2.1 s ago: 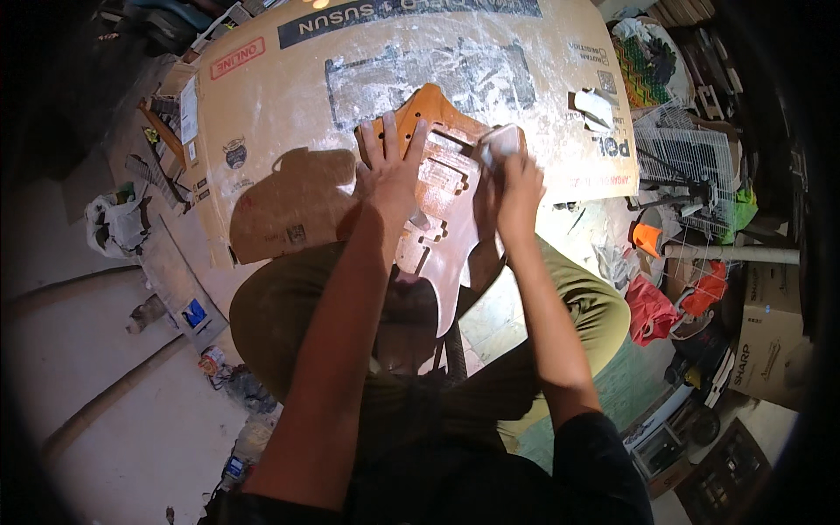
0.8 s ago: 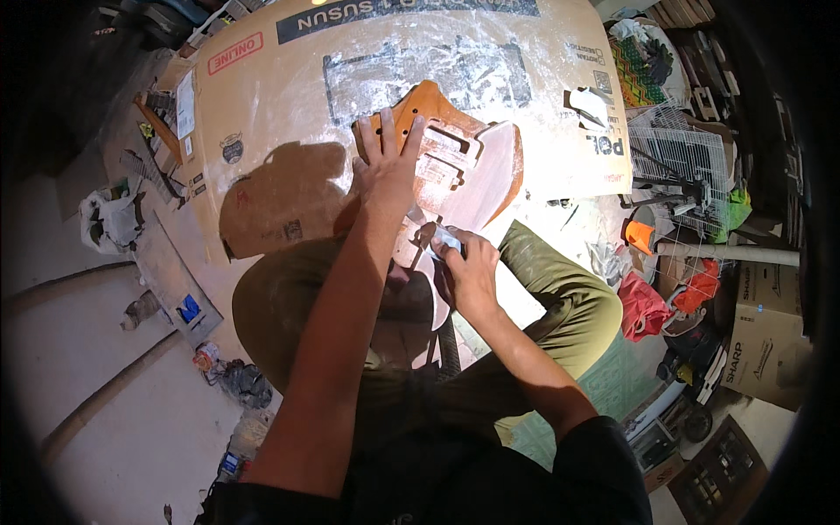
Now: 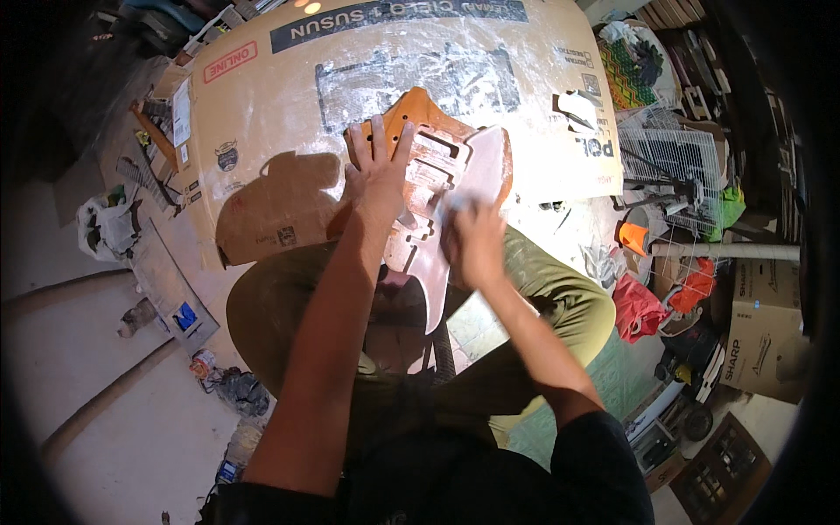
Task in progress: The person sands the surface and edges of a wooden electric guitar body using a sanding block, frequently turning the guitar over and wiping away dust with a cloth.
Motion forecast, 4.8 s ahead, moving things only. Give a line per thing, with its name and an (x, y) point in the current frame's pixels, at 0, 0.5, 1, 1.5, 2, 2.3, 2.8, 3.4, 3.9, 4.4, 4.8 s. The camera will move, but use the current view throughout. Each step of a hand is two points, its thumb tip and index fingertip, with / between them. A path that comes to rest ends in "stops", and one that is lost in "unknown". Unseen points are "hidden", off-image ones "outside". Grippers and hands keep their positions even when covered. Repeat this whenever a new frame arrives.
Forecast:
wooden electric guitar body: (428, 196) (436, 195) (435, 194) (433, 193) (433, 196) (428, 185) (417, 180) (425, 184) (403, 179) (411, 175) (413, 176)
sanding block: (458, 206) (427, 262) (425, 266) (450, 215) (494, 145) (564, 97) (594, 151) (618, 153) (603, 148) (606, 144) (608, 140)
left hand: (400, 204)/(408, 122) (410, 211)/(416, 123) (401, 198)/(416, 124) (401, 193)/(415, 123) (412, 219)/(420, 128) (406, 218)/(409, 123) (412, 250)/(411, 179) (488, 122)/(478, 91) (441, 288)/(453, 259) (466, 201)/(464, 155) (493, 147)/(486, 105)
right hand: (455, 227)/(454, 206) (433, 281)/(417, 265) (435, 285)/(423, 271) (457, 243)/(448, 220) (488, 177)/(489, 154) (560, 107)/(576, 89) (586, 155)/(600, 144) (614, 158)/(621, 144) (595, 151)/(609, 139) (603, 148)/(612, 136) (603, 142)/(614, 134)

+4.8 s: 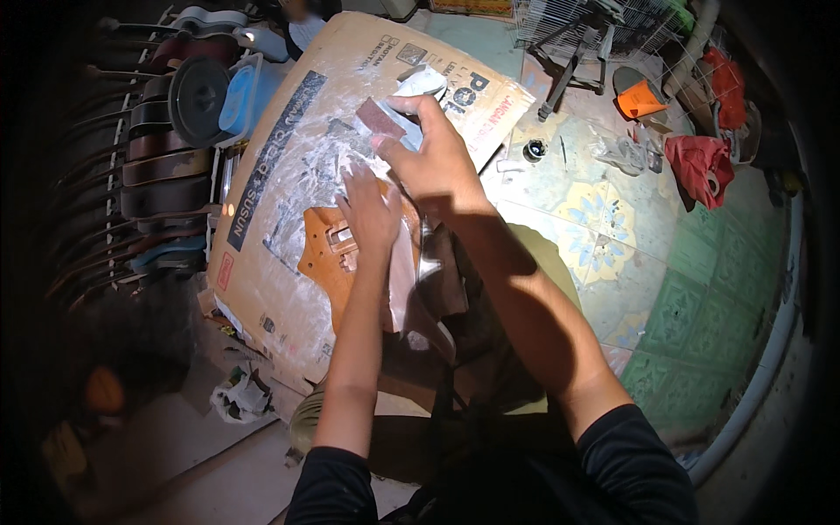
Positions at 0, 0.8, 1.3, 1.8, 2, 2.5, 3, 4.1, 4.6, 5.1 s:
wooden electric guitar body: (361, 262) (331, 242) (335, 237) (335, 234) (333, 232) (332, 239) (330, 240) (350, 223) stops
sanding block: (387, 125) (374, 147) (411, 129) (389, 138) (387, 141) (392, 143) (389, 145) (370, 265) (363, 283) (365, 281)
left hand: (396, 189)/(363, 167) (355, 320)/(343, 289) (444, 201)/(396, 182) (332, 322)/(309, 332) (337, 313)/(313, 329) (357, 295)/(320, 303) (371, 301)/(330, 295) (400, 309)/(364, 298) (406, 310)/(372, 293) (410, 308)/(374, 293)
right hand: (375, 140)/(395, 107) (361, 164)/(373, 126) (400, 141)/(414, 111) (383, 153)/(393, 119) (384, 155)/(390, 121) (386, 156)/(394, 122) (385, 158)/(393, 124) (378, 268)/(364, 252) (373, 295)/(358, 284) (379, 290)/(367, 283)

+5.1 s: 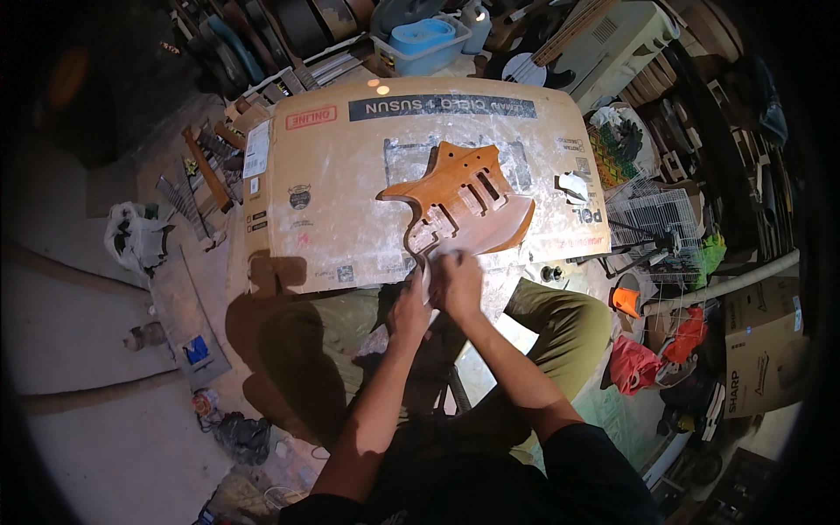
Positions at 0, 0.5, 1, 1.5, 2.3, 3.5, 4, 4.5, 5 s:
sanding block: (444, 252) (471, 236) (463, 242) (447, 259) (513, 208) (572, 237) (571, 237) (571, 239) (579, 242)
left hand: (433, 301)/(418, 265) (434, 302)/(419, 267) (437, 304)/(423, 267) (440, 307)/(422, 270) (441, 304)/(422, 268) (452, 305)/(433, 263) (457, 296)/(433, 254) (453, 283)/(420, 243) (446, 320)/(426, 289)
right hand: (446, 268)/(445, 255) (459, 258)/(459, 243) (464, 254)/(466, 246) (449, 271)/(450, 256) (509, 222)/(521, 208) (566, 243)/(576, 230) (564, 242)/(574, 230) (567, 244)/(577, 232) (574, 245)/(584, 236)

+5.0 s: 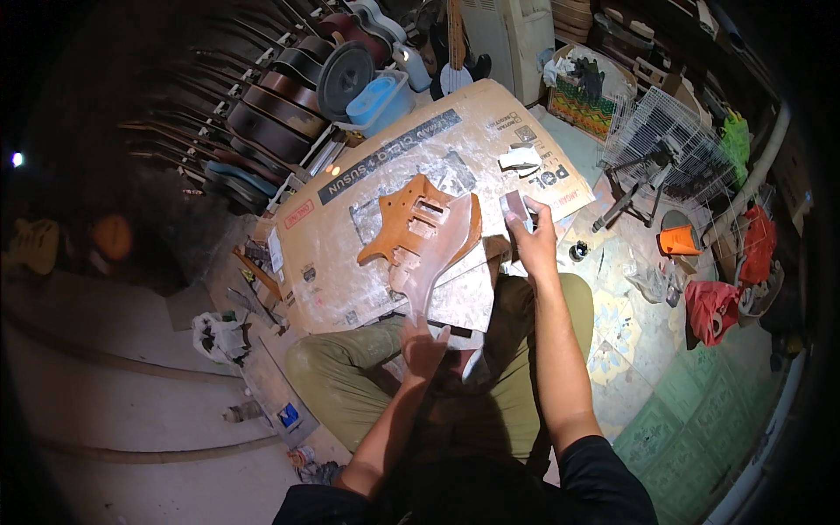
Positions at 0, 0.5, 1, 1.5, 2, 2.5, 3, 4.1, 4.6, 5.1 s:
wooden electric guitar body: (420, 239) (428, 236) (431, 226) (429, 228) (434, 226) (437, 226) (424, 233) (412, 243) (425, 246) (422, 262)
sanding block: (517, 210) (524, 269) (508, 302) (494, 310) (497, 313) (499, 315) (479, 317) (478, 318) (494, 282) (475, 245)
left hand: (449, 333)/(421, 312) (484, 316)/(461, 300) (473, 317)/(459, 303) (467, 321)/(455, 313) (469, 322)/(457, 315) (473, 322)/(463, 315) (457, 325)/(433, 310) (416, 338)/(406, 332) (417, 232)/(392, 208) (416, 259)/(392, 236)
right hand: (509, 216)/(523, 201) (512, 278)/(526, 261) (501, 308)/(514, 293) (488, 316)/(499, 301) (491, 319)/(500, 305) (503, 321)/(514, 307) (478, 324)/(493, 311) (472, 323)/(486, 309) (487, 286)/(502, 272) (475, 253)/(484, 233)

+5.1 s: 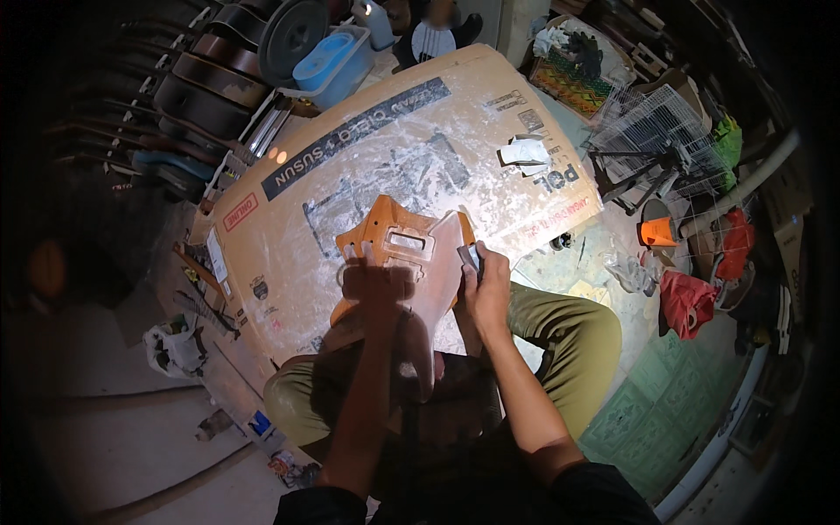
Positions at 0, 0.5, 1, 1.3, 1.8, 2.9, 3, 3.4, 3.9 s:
left hand: (393, 268)/(363, 243) (337, 446)/(353, 375) outside/(339, 473) outside/(340, 476) (314, 524)/(336, 450) (283, 472)/(335, 385) (281, 468)/(335, 381) (276, 461)/(336, 372) (268, 459)/(334, 370)

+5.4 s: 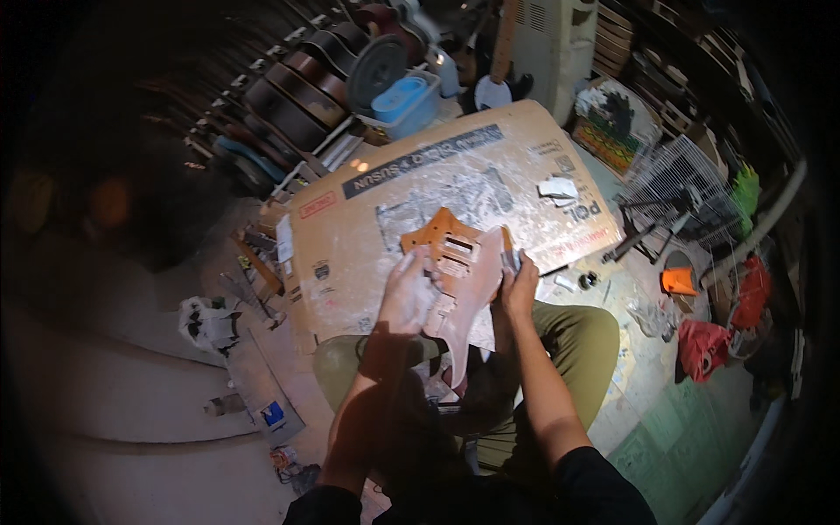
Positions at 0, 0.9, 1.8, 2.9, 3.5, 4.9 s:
sanding block: (513, 261) (515, 240) (502, 274) (503, 268) (501, 222) (502, 218)
left hand: (410, 247)/(424, 254) (475, 256)/(476, 237) (471, 260)/(469, 243) (471, 254)/(465, 245) stops
right hand: (506, 270)/(522, 251) (513, 256)/(517, 239) (505, 276)/(510, 258) (504, 268)/(508, 249) (504, 237)/(507, 220) (506, 233)/(510, 217)

